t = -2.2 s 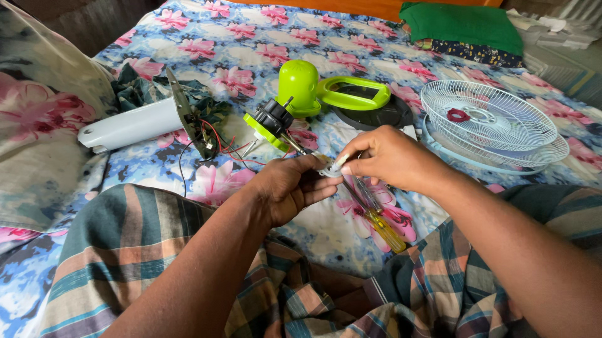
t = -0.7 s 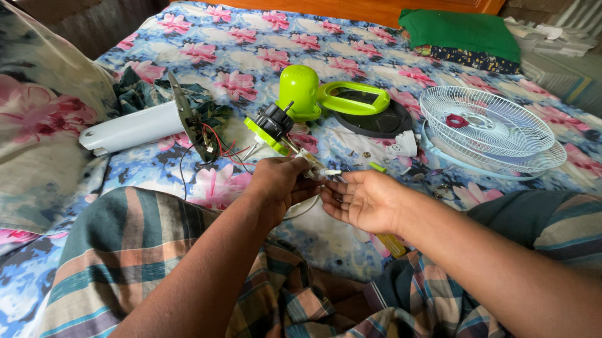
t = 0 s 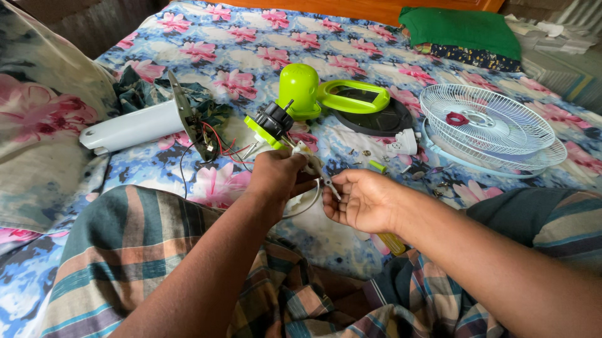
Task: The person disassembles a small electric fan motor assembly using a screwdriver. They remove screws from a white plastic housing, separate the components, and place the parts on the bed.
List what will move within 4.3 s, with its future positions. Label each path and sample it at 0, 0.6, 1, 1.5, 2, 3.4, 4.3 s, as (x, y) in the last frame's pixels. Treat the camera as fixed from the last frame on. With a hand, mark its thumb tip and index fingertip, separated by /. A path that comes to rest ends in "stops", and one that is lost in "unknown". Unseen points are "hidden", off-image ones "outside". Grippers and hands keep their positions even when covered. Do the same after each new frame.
white plastic gearbox housing: (307, 160) (350, 168) (301, 148) (306, 156) (324, 169) (311, 161) (329, 165)
small white plastic gear shaft: (333, 190) (338, 177) (341, 171) (328, 156) (332, 164) (314, 146) (333, 147)
left hand: (304, 156)/(309, 160) (350, 172)/(350, 162) (301, 148)/(310, 150) (312, 163)/(313, 159) (323, 171)/(328, 173) (309, 165)/(313, 168) (321, 161)/(326, 167)
right hand: (334, 180)/(328, 185) (336, 175)/(336, 174) (342, 162)/(339, 170) (341, 150)/(344, 154) (331, 154)/(337, 162) (347, 154)/(344, 155) (337, 152)/(338, 153)

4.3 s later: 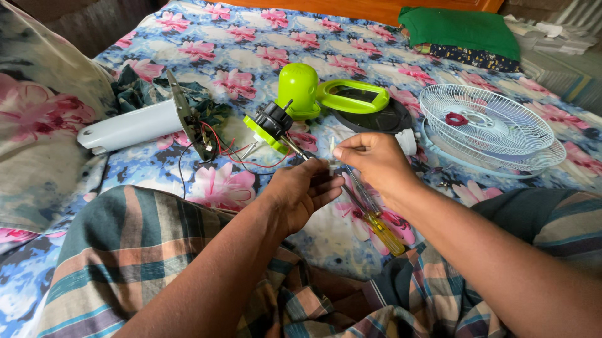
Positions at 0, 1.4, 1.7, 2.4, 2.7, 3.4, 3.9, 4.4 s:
white plastic gearbox housing: (329, 166) (319, 161) (318, 163) (320, 167) (319, 166) (316, 160) (317, 158) (321, 155)
small white plastic gear shaft: (333, 147) (319, 148) (319, 152) (319, 156) (321, 156) (321, 153) (324, 151) (330, 152)
right hand: (337, 153)/(339, 154) (363, 155)/(362, 154) (355, 153)/(349, 155) (350, 159)/(346, 158) (338, 164)/(335, 163) (326, 167)/(330, 159) (327, 165)/(334, 160) (331, 170)/(328, 147)

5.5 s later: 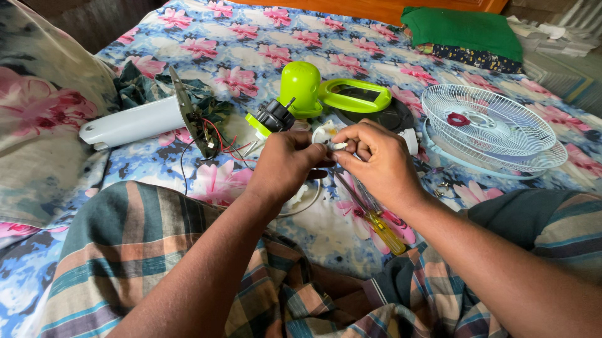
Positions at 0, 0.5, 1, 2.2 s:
white plastic gearbox housing: (323, 137) (316, 157) hidden hidden
small white plastic gear shaft: (339, 146) (334, 151) (341, 153) (332, 171)
left hand: (324, 147)/(330, 152) (310, 160)/(318, 166) (306, 191)/(298, 199) (321, 163)/(325, 174)
right hand: (337, 157)/(336, 142) (332, 162)/(335, 149) (335, 166)/(338, 161) (334, 179)/(338, 169)

